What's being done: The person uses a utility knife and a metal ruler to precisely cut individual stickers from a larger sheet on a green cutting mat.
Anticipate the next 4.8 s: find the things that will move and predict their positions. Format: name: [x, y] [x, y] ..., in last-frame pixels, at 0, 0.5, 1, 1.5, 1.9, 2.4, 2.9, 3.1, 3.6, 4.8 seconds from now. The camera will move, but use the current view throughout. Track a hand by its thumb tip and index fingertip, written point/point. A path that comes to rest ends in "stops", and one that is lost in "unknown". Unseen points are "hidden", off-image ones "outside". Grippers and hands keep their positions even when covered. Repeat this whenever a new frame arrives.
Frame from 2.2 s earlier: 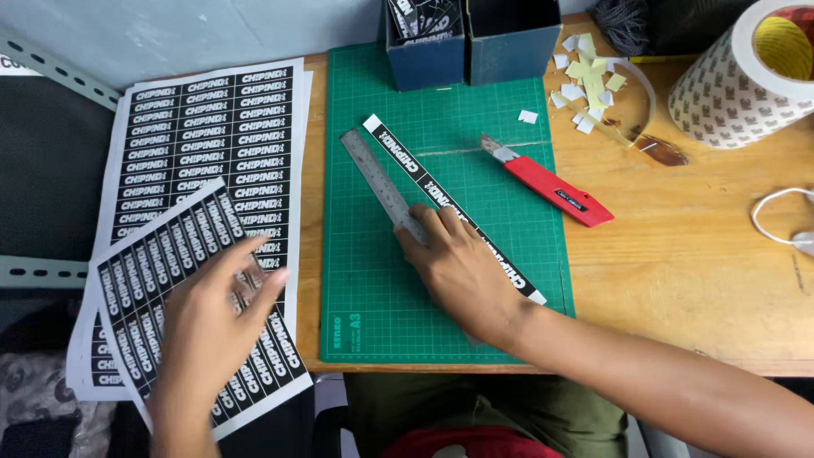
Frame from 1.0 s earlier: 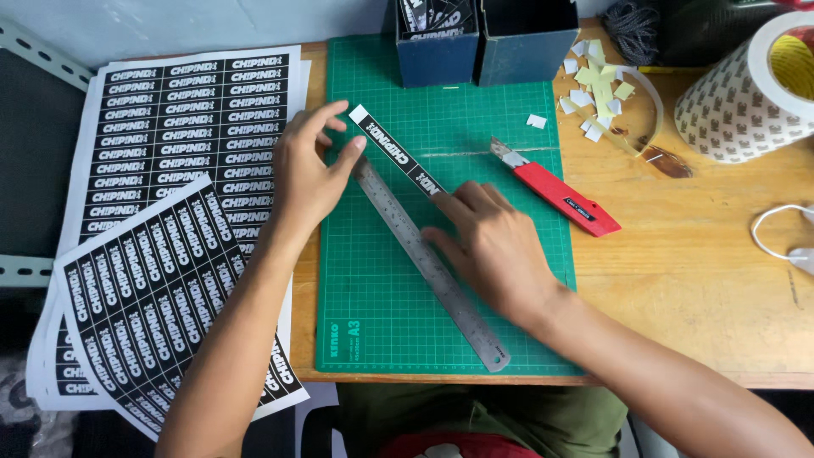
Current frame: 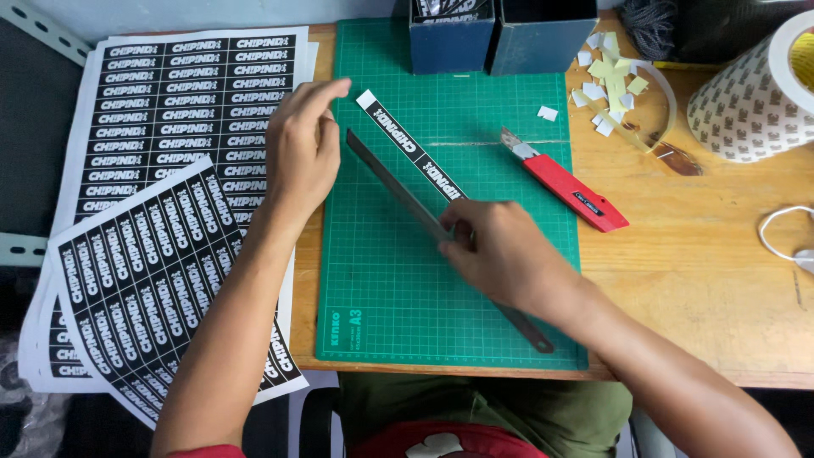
metal ruler: [448, 239] [505, 159] [496, 175] [480, 222] [449, 231] [463, 245] [459, 243] [460, 246] [465, 244] [467, 244]
red utility knife: [566, 184] [566, 184] [566, 184] [566, 184] [566, 184] [555, 172] [482, 227] [475, 254] [486, 261] [491, 261]
black sticker strip: [446, 187] [452, 192] [403, 244] [357, 208] [402, 193] [327, 226] [316, 233] [318, 234] [326, 227] [331, 224]
left hand: [323, 112]/[349, 82] [426, 159]/[389, 120] [430, 205]/[450, 167] [408, 194]/[430, 197] [401, 188]/[410, 198] [441, 205]/[439, 168] [423, 192]/[439, 168] [419, 186]/[439, 171] [449, 200]/[443, 155] [449, 202]/[444, 156]
right hand: [448, 247]/[444, 239] [509, 172]/[508, 171] [496, 189]/[495, 164] [474, 231]/[476, 169] [452, 248]/[450, 188] [532, 186]/[543, 155] [472, 244]/[462, 202] [471, 268]/[449, 219] [477, 274]/[452, 206] [481, 285]/[456, 212]

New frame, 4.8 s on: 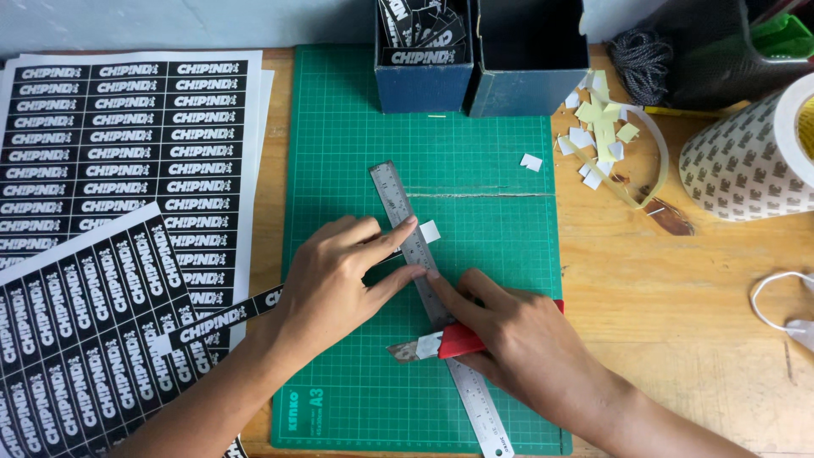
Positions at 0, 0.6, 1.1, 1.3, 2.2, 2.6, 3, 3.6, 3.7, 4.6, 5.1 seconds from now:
metal ruler: [441, 310] [439, 315] [436, 329] [435, 333] [421, 316] [436, 328] [432, 341] [438, 338] [441, 339] [470, 291] [446, 285]
red utility knife: [466, 338] [484, 294] [463, 273] [452, 275] [448, 296] [523, 253] [537, 252] stops
black sticker strip: [286, 293] [279, 307] [259, 347] [254, 360] [261, 354] [254, 352] [236, 367] [246, 362] [238, 372] [283, 328] [272, 331]
left hand: [421, 269]/[416, 218] [422, 270]/[415, 229] [431, 282]/[410, 243] [432, 286]/[411, 258] [427, 288]/[416, 268] [435, 282]/[412, 250] [407, 264]/[397, 262] [375, 255]/[409, 249] [375, 248]/[410, 240] [365, 272]/[369, 259] [385, 252]/[389, 233]
right hand: [456, 353]/[430, 275] [455, 325]/[452, 261] [461, 297]/[458, 243] [450, 301]/[447, 242] [471, 339]/[445, 268] [533, 275]/[513, 217] [428, 241]/[434, 222] [628, 141]/[618, 119] [565, 175]/[576, 144] [471, 282]/[477, 199] [444, 276]/[452, 215]

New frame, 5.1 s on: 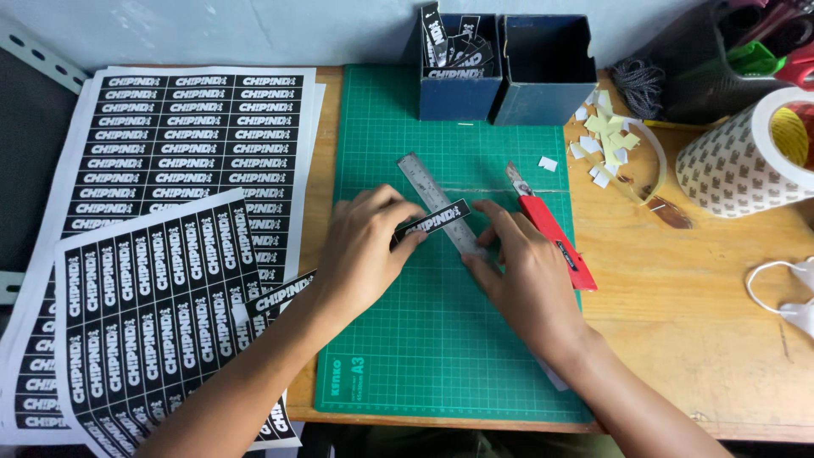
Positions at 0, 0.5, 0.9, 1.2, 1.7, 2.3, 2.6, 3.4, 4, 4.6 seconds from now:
metal ruler: [476, 258] [477, 263] [477, 263] [477, 263] [477, 263] [477, 263] [487, 273] [477, 272] [454, 277] [463, 274]
red utility knife: [551, 230] [551, 230] [551, 230] [551, 230] [551, 230] [551, 230] [551, 230] [551, 230] [550, 230] [500, 239]
black sticker strip: [350, 263] [341, 264] [416, 234] [392, 202] [361, 257] [434, 270] [383, 249] [328, 288] [328, 288] [337, 285]
partly cut sticker sheet: [168, 324] [168, 324] [168, 324] [168, 324] [168, 324] [162, 265] stops
left hand: [419, 234]/[423, 218] [427, 234]/[429, 211] [407, 187]/[401, 189] [367, 161]/[366, 160] [105, 317]/outside [452, 197]/[459, 197] [428, 302]/[436, 268] [429, 291]/[408, 256] [436, 260]/[427, 221] [460, 270]/[434, 222]
right hand: [470, 260]/[477, 205] [461, 224]/[469, 213] [442, 250]/[444, 233] [448, 253]/[448, 248] [430, 247]/[435, 233] [298, 332]/[245, 298] [499, 312]/[505, 276] [492, 310]/[491, 295] [527, 247]/[558, 206] [486, 254]/[495, 225]

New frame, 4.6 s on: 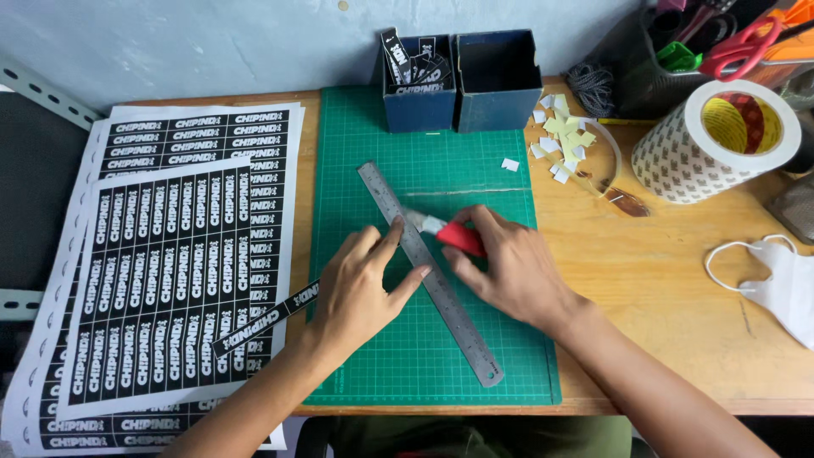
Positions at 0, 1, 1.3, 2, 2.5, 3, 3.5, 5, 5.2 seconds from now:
red utility knife: [463, 238] [478, 294] [478, 293] [478, 290] [478, 286] [486, 254] [449, 238] [497, 221] [526, 236]
left hand: [427, 269]/[401, 227] [436, 261]/[406, 217] [435, 267]/[407, 217] [437, 263]/[406, 215] [438, 263]/[405, 212] [433, 268]/[408, 223] [436, 269]/[407, 236] [420, 263]/[403, 255] [414, 259]/[403, 260]
right hand: [450, 253]/[458, 225] [454, 323]/[443, 265] [456, 321]/[443, 264] [457, 323]/[443, 263] [458, 324]/[445, 264] [465, 289]/[449, 239] [447, 267]/[448, 211] [495, 247]/[491, 205] [432, 237]/[443, 223]

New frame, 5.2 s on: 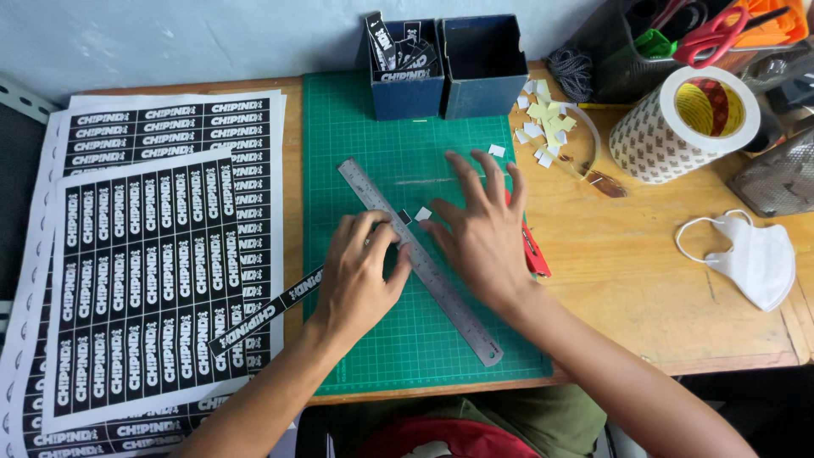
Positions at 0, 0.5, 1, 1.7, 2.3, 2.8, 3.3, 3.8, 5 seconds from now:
metal ruler: [420, 261] [423, 257] [425, 259] [425, 258] [440, 223] [451, 218] [451, 206] [403, 267] [412, 274]
red utility knife: [523, 233] [523, 233] [523, 233] [523, 233] [523, 233] [523, 233] [523, 233] [523, 233] [426, 188]
black sticker strip: [310, 281] [313, 281] [314, 284] [324, 273] [312, 277] [383, 279] [377, 245] [364, 247] [359, 249]
left hand: [408, 245]/[397, 246] [405, 242]/[400, 234] [384, 236]/[402, 231] [359, 258]/[350, 246] [350, 263]/[347, 259] [337, 235]/[365, 220] [379, 297]/[377, 261] [394, 286]/[371, 254] [417, 277]/[385, 235]
right hand: [424, 222]/[435, 208] [426, 214]/[427, 208] [554, 128]/[553, 103] [437, 277]/[440, 231] [444, 236]/[449, 222] [453, 226]/[458, 215] [468, 218]/[466, 185] [413, 277]/[406, 263] [404, 213]/[426, 193]

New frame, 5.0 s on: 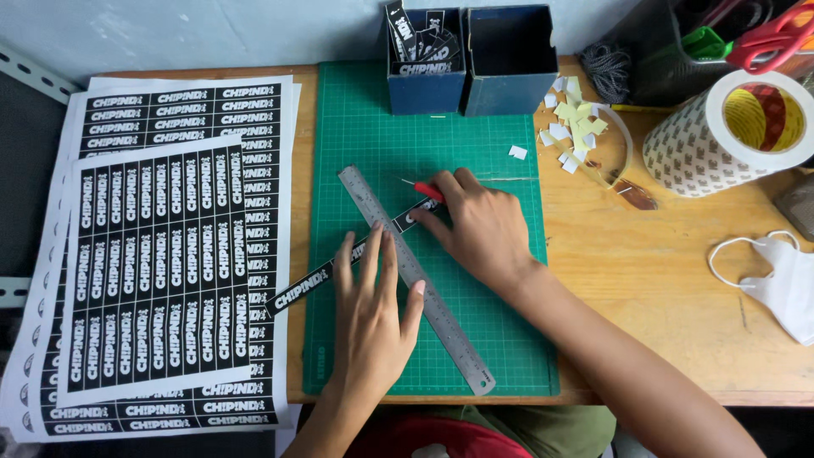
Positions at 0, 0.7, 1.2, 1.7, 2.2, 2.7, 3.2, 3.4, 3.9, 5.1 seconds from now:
left hand: [421, 282]/[390, 236] [426, 282]/[397, 231] [428, 280]/[394, 231] [427, 280]/[395, 230] [429, 279]/[395, 230] [433, 285]/[398, 231] [433, 284]/[397, 232] [433, 284]/[397, 232] [431, 285]/[398, 231] [437, 291]/[397, 232]

